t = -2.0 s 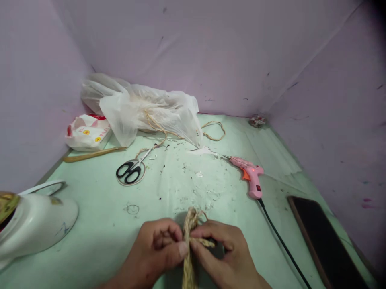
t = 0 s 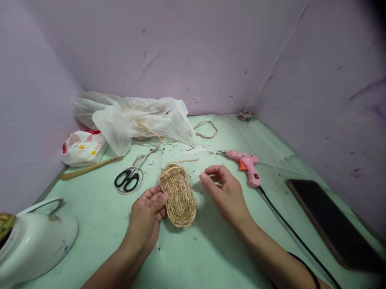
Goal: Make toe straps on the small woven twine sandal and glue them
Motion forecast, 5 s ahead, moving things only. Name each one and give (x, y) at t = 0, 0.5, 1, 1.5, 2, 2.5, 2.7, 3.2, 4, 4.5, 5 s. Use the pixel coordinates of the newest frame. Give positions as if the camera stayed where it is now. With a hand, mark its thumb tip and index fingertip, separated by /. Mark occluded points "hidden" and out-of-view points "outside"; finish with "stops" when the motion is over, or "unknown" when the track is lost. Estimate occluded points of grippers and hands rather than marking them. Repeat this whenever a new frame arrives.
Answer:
small woven twine sandal: (178, 196) (186, 215) (181, 221) (175, 229) (176, 226) (176, 196) (180, 217) (179, 234) (180, 239) (185, 235) (183, 238)
left hand: (172, 194)/(163, 188) (169, 198)/(173, 189) (170, 197)/(172, 202) (174, 201)/(176, 203) (174, 204)/(179, 210) (154, 189)/(150, 174) (160, 191)/(159, 177) (179, 213)/(175, 210) (178, 214)/(176, 212) (181, 211)/(178, 204) (179, 205)/(179, 201)
right hand: (198, 178)/(201, 177) (183, 202)/(173, 191) (177, 210)/(173, 195) (180, 202)/(180, 201) (181, 202)/(188, 206) (195, 193)/(198, 193) (194, 198)/(195, 196) (177, 207)/(181, 208) (181, 214)/(186, 216) (175, 199)/(180, 201) (176, 206)/(181, 205)

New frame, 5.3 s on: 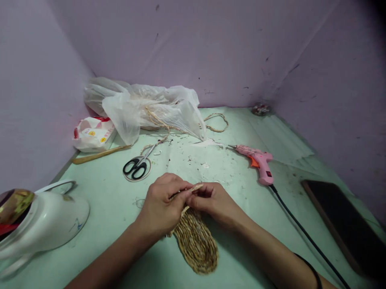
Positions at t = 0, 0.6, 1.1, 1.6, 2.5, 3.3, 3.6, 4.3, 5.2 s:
small woven twine sandal: (194, 233) (195, 235) (196, 239) (195, 244) (199, 225) (215, 226) (231, 222) (223, 223) (216, 230)
black-handled scissors: (141, 163) (141, 163) (141, 163) (141, 163) (141, 159) (151, 174) (176, 206) (170, 190) (180, 193)
left hand: (187, 190)/(194, 190) (177, 197)/(191, 196) (174, 198)/(188, 201) (180, 203)/(187, 211) (141, 168)/(139, 166) (149, 181)/(148, 158) (164, 215)/(180, 194) (172, 205)/(171, 185) (189, 208)/(183, 191)
right hand: (187, 201)/(186, 201) (191, 202)/(190, 199) (193, 205)/(194, 205) (191, 212)/(194, 212) (201, 199)/(203, 197) (208, 196)/(209, 195) (217, 207)/(214, 204) (209, 204)/(203, 194) (200, 201)/(199, 205)

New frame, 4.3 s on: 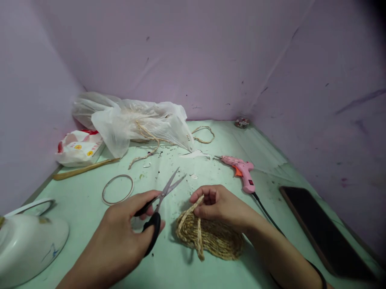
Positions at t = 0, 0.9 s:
small woven twine sandal: (209, 235) (203, 243)
black-handled scissors: (157, 205) (167, 208)
left hand: (159, 220)/(160, 199) (176, 223)/(171, 205)
right hand: (196, 217)/(191, 207) (187, 214)/(187, 218)

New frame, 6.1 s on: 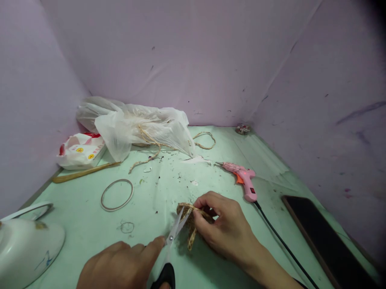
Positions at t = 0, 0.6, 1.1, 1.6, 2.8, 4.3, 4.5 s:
small woven twine sandal: (194, 221) (193, 222) (200, 228) (182, 233) (175, 243) (177, 245) (178, 246)
black-handled scissors: hidden hidden (132, 202) (127, 193) stops
right hand: (198, 211)/(194, 215) (197, 213)/(194, 220) (197, 201)/(198, 201) (189, 200)/(186, 195) (187, 218)/(190, 221) (195, 212)/(192, 216) (196, 211)/(194, 214)

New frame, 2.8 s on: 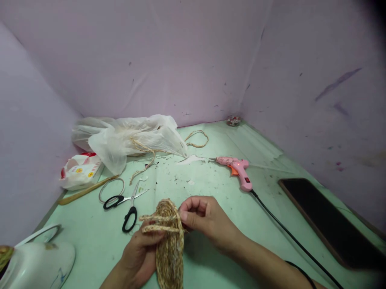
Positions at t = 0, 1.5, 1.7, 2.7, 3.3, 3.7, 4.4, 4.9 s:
small woven twine sandal: (169, 243) (174, 245) (175, 245) (170, 246) (171, 246) (170, 246) (168, 249) (183, 231)
left hand: (167, 232)/(167, 219) (177, 235)/(170, 219) (180, 236)/(174, 216) (172, 233)/(165, 217) (175, 230)/(177, 219) (174, 229)/(177, 221) (178, 232)/(176, 220) (180, 222)/(164, 201)
right hand: (177, 217)/(182, 220) (188, 211)/(185, 215) (189, 210)/(187, 213) (209, 179)/(209, 194) (177, 210)/(180, 215) (179, 209)/(181, 217) (178, 210)/(181, 216) (191, 198)/(192, 202)

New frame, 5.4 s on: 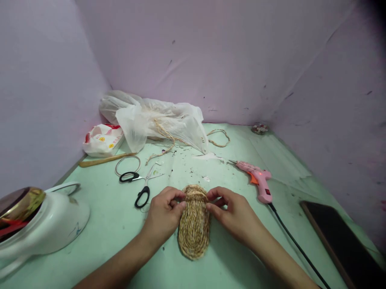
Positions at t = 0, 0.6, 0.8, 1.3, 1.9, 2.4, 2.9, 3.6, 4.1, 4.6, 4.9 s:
small woven twine sandal: (194, 222) (195, 226) (194, 226) (193, 227) (194, 226) (191, 238) (189, 245) (193, 237) (193, 239) (188, 218) (184, 227)
left hand: (186, 203)/(187, 201) (183, 209)/(185, 208) (181, 197)/(179, 193) (192, 192)/(189, 202) (183, 190)/(182, 203) (190, 194)/(185, 199) (195, 202)/(189, 207) (181, 183)/(184, 188) (181, 221)/(182, 221) (189, 205)/(179, 194) (187, 199)/(184, 194)
right hand: (208, 206)/(206, 202) (208, 206)/(204, 202) (211, 196)/(205, 194) (201, 193)/(203, 198) (203, 210)/(202, 200) (202, 200)/(196, 199) (196, 209)/(188, 213) (207, 208)/(198, 212) (212, 220)/(209, 218) (202, 203)/(204, 188) (201, 200)/(202, 194)

